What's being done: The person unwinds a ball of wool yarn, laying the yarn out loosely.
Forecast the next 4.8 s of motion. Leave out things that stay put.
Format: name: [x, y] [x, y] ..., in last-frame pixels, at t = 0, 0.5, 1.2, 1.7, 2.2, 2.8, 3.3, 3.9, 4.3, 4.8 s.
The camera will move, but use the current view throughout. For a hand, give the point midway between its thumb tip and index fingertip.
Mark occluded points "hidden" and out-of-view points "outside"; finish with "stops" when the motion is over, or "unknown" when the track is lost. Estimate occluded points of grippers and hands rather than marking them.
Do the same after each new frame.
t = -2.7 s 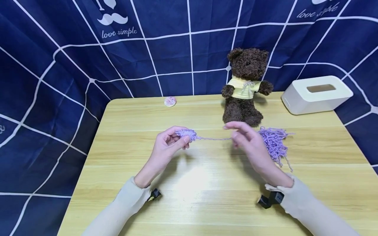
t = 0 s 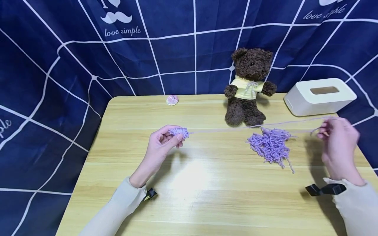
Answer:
small ball of purple yarn: [180, 133] [183, 133] [187, 134] [187, 134] [182, 133] [181, 133] [179, 134] [178, 133] stops
left hand: [188, 134] [190, 134] [195, 135] [195, 135] [191, 135] [189, 135] [188, 135] [187, 135] stops
right hand: [331, 119] [278, 122] [213, 136] [221, 143] [255, 132] [301, 118] [331, 117] [365, 118] [370, 119] outside

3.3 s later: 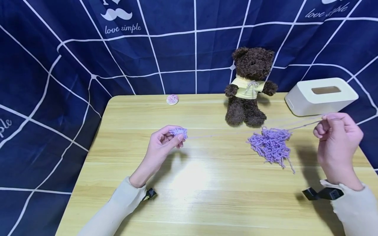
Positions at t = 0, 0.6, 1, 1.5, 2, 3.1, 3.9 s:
small ball of purple yarn: [179, 133] [178, 133] [176, 132] [176, 134] [178, 141] [175, 137] [184, 139]
left hand: [188, 135] [187, 135] [186, 133] [184, 135] [187, 141] [184, 138] [193, 140]
right hand: [333, 117] [367, 118] [372, 119] outside outside [290, 127] [224, 133]

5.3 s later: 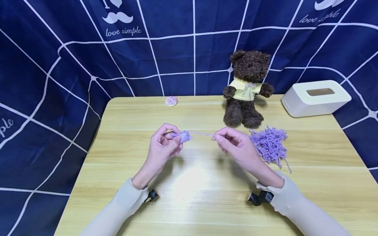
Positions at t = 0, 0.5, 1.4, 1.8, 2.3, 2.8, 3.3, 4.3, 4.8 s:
right hand: [221, 140] [223, 141] [294, 117] [336, 111] [321, 116] [278, 123] [228, 132] [245, 126] [294, 115]

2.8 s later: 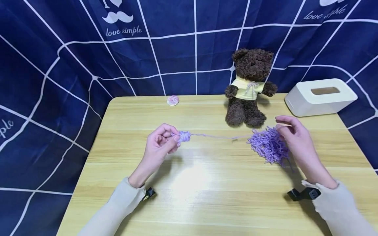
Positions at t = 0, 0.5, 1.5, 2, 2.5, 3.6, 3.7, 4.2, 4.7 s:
small ball of purple yarn: [183, 136] [187, 137] [187, 138] [184, 137] [182, 137] [186, 136] [187, 136] [190, 136] [193, 136]
left hand: [184, 136] [187, 138] [186, 138] [184, 138] [183, 137] [185, 136] [187, 136] [190, 136] [192, 137]
right hand: [282, 122] [230, 131] [247, 125] [298, 114] [345, 111] [271, 127] [267, 124] [232, 130] [208, 142]

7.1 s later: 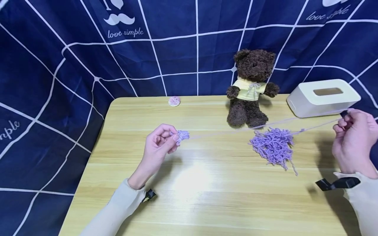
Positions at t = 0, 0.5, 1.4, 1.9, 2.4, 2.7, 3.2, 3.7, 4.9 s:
small ball of purple yarn: [182, 135] [183, 136] [190, 135] [194, 137] [194, 137] [193, 137] [191, 137] [189, 138] [185, 137]
left hand: [182, 136] [184, 137] [189, 136] [194, 137] [194, 137] [193, 138] [191, 138] [189, 138] [185, 137]
right hand: [356, 113] [313, 126] [251, 129] [215, 139] [225, 140] [250, 129] [289, 119] [321, 119] [346, 118]

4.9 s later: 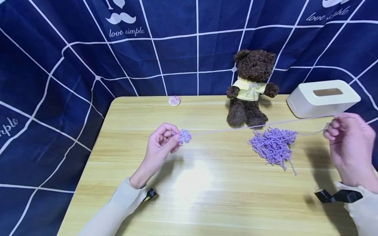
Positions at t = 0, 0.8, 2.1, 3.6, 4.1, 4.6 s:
small ball of purple yarn: [185, 136] [187, 136] [196, 141] [189, 137] [193, 142] [189, 139]
left hand: [185, 136] [186, 135] [201, 141] [190, 141] [191, 142] [187, 140]
right hand: [345, 118] [266, 127] [206, 139] [266, 121] [292, 118] [274, 127]

